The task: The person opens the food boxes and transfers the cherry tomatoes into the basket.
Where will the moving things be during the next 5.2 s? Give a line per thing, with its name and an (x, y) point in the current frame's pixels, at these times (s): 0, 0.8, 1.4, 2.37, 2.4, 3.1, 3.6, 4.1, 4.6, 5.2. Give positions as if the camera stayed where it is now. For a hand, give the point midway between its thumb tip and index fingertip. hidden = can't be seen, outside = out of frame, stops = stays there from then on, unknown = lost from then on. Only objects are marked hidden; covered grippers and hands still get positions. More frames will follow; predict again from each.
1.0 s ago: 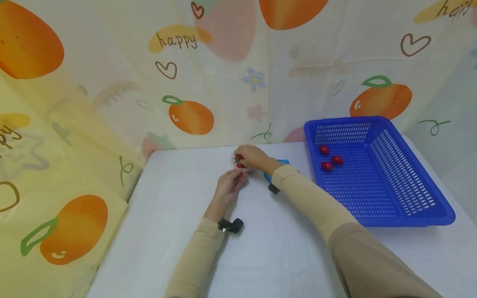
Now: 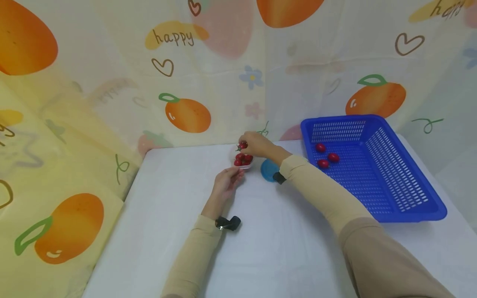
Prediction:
red cherry tomato: (243, 145) (283, 122) (322, 123) (343, 149) (343, 149) (345, 154) stops
right hand: (236, 149) (275, 126) (314, 127) (335, 150) (335, 150) (316, 121) (286, 118) (253, 136) (238, 155) (239, 159)

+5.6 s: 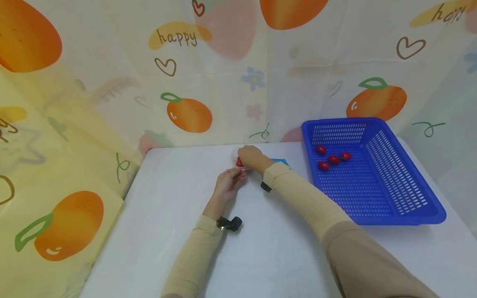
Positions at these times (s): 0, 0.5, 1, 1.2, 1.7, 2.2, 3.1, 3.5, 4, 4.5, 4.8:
red cherry tomato: (240, 159) (240, 159) (241, 159) (242, 159) (246, 157) (247, 157) (260, 141) (276, 131) (303, 124) (324, 128) (328, 131)
right hand: (238, 160) (239, 159) (242, 160) (243, 160) (243, 161) (246, 163) (254, 145) (269, 135) (296, 127) (315, 130) (321, 133)

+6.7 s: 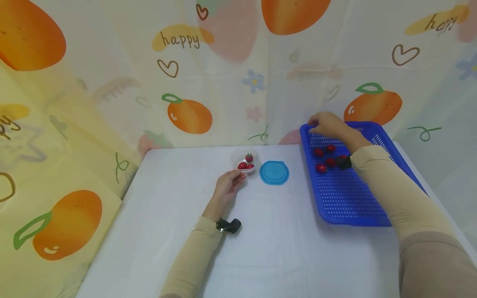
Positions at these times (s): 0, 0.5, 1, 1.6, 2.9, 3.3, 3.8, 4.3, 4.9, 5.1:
red cherry tomato: (242, 166) (242, 166) (242, 166) (242, 166) (239, 165) (240, 163) (253, 145) (282, 131) (312, 131) (316, 139)
right hand: (304, 129) (272, 134) (245, 148) (236, 162) (235, 168) (236, 165) (247, 147) (277, 133) (307, 133) (311, 141)

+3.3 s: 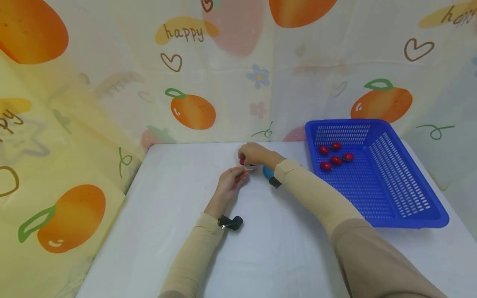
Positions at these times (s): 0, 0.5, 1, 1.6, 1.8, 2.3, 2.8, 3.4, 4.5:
red cherry tomato: (243, 160) (257, 142) (287, 128) (318, 128) (322, 137) (324, 156) stops
right hand: (239, 162) (251, 144) (282, 130) (312, 131) (316, 139) (316, 155) (317, 151) (297, 127) (247, 152)

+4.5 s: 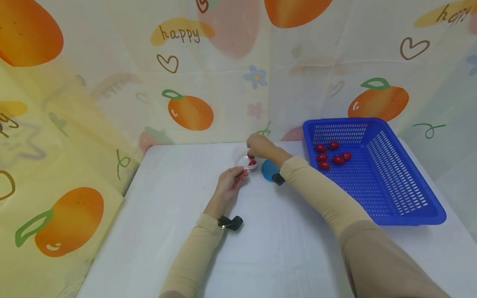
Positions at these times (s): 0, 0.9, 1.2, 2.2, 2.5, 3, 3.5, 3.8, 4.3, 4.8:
red cherry tomato: (250, 155) (243, 159) (243, 159) (250, 146) (261, 139) (289, 127) (321, 131) (331, 138) (335, 149) (335, 152)
right hand: (245, 152) (239, 161) (239, 161) (244, 148) (254, 140) (284, 129) (314, 133) (324, 140) (327, 149) (327, 151)

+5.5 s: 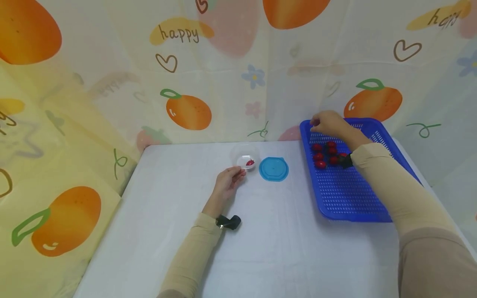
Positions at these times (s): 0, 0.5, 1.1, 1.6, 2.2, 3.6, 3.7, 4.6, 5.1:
red cherry tomato: (250, 163) (250, 163) (250, 163) (250, 163) (248, 162) (262, 134) (268, 130) (330, 124) (344, 139)
right hand: (306, 128) (277, 130) (250, 147) (241, 158) (243, 163) (255, 140) (260, 136) (323, 127) (336, 139)

